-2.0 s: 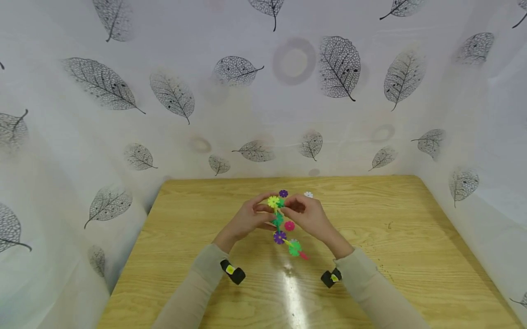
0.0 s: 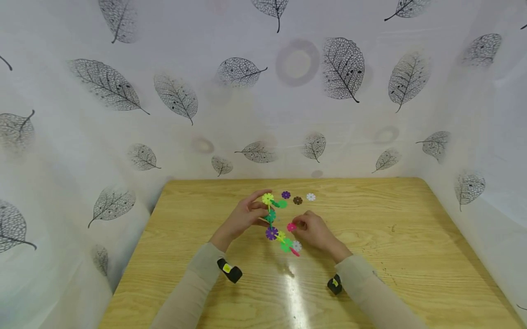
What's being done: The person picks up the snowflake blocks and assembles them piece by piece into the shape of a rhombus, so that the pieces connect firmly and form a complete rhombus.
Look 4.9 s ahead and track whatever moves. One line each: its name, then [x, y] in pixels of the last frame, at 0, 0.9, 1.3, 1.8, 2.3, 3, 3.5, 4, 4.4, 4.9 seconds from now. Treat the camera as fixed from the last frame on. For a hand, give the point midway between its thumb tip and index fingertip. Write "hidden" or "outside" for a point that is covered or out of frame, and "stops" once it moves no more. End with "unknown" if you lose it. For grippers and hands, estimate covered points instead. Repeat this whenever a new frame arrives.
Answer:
pink snowflake block: [291, 228] [297, 224] [298, 220] [295, 215] [290, 212] [285, 212] stops
right hand: [293, 227] [297, 226] [300, 220] [297, 216] [291, 212] [288, 211] stops

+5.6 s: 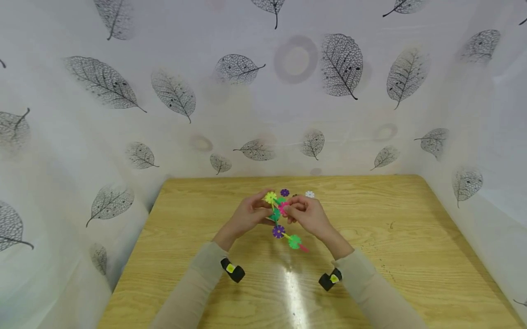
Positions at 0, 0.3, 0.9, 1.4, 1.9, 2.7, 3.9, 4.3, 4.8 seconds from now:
multicolored snowflake block assembly: [276, 216] [276, 215] [277, 220] [276, 224] [273, 224] [259, 216] stops
pink snowflake block: [283, 208] [284, 207] [282, 208] [280, 210] [277, 208] [263, 201] stops
left hand: [274, 200] [274, 200] [275, 207] [280, 211] [277, 208] [264, 200] [258, 199] stops
right hand: [285, 208] [284, 206] [283, 206] [283, 208] [285, 206] [296, 217] [294, 239] stops

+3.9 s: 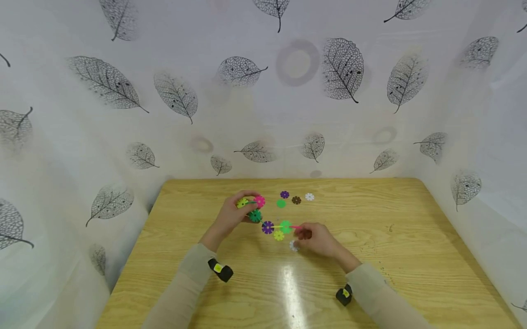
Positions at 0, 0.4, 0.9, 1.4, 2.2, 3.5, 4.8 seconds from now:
multicolored snowflake block assembly: [255, 217] [254, 217] [256, 217] [257, 218] [257, 220] [262, 222] [267, 226]
pink snowflake block: [259, 201] [258, 201] [260, 203] [262, 203] [265, 205] [270, 209] [275, 211]
white snowflake block: [294, 246] [294, 243] [296, 241] [296, 237] [292, 214] [281, 209] [281, 211]
left hand: [259, 200] [258, 200] [259, 201] [261, 202] [264, 205] [269, 207] [275, 211]
right hand: [294, 241] [294, 244] [295, 243] [297, 236] [291, 217] [282, 211] [280, 214]

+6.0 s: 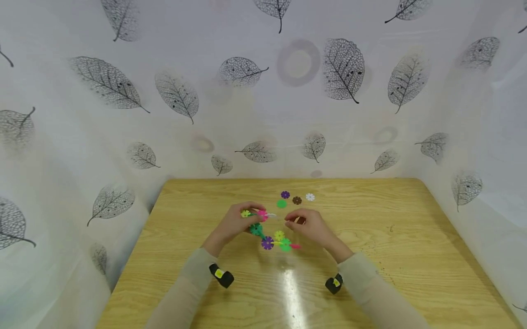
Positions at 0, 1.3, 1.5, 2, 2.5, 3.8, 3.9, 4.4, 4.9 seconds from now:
yellow snowflake block: [279, 236] [279, 236] [280, 234] [282, 233] [284, 222] [282, 211] stops
right hand: [285, 222] [278, 236] [279, 237] [282, 235] [285, 223] [284, 209] stops

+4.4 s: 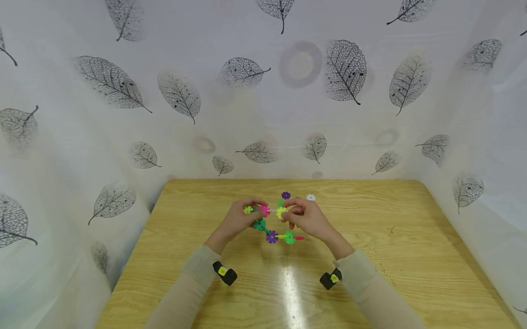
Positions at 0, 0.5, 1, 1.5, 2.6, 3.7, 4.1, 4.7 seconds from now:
multicolored snowflake block assembly: [259, 225] [260, 224] [261, 224] [262, 224] [266, 228] stops
left hand: [267, 211] [268, 211] [268, 211] [268, 210] [272, 211] stops
right hand: [282, 212] [282, 212] [282, 212] [283, 211] [283, 208] [285, 207] [283, 208] [291, 198]

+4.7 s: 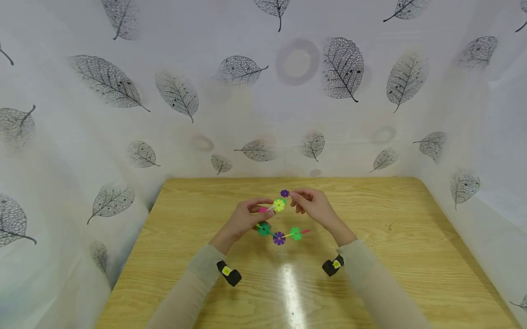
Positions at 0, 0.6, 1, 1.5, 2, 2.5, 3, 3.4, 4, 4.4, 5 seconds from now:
white snowflake block: [310, 195] [310, 195] [310, 195] [309, 195] [309, 197] [311, 198] [304, 197] [297, 197] [286, 200] stops
right hand: [290, 196] [309, 193] [312, 195] [311, 195] [309, 197] [310, 199] [306, 198] [300, 199] [289, 203] stops

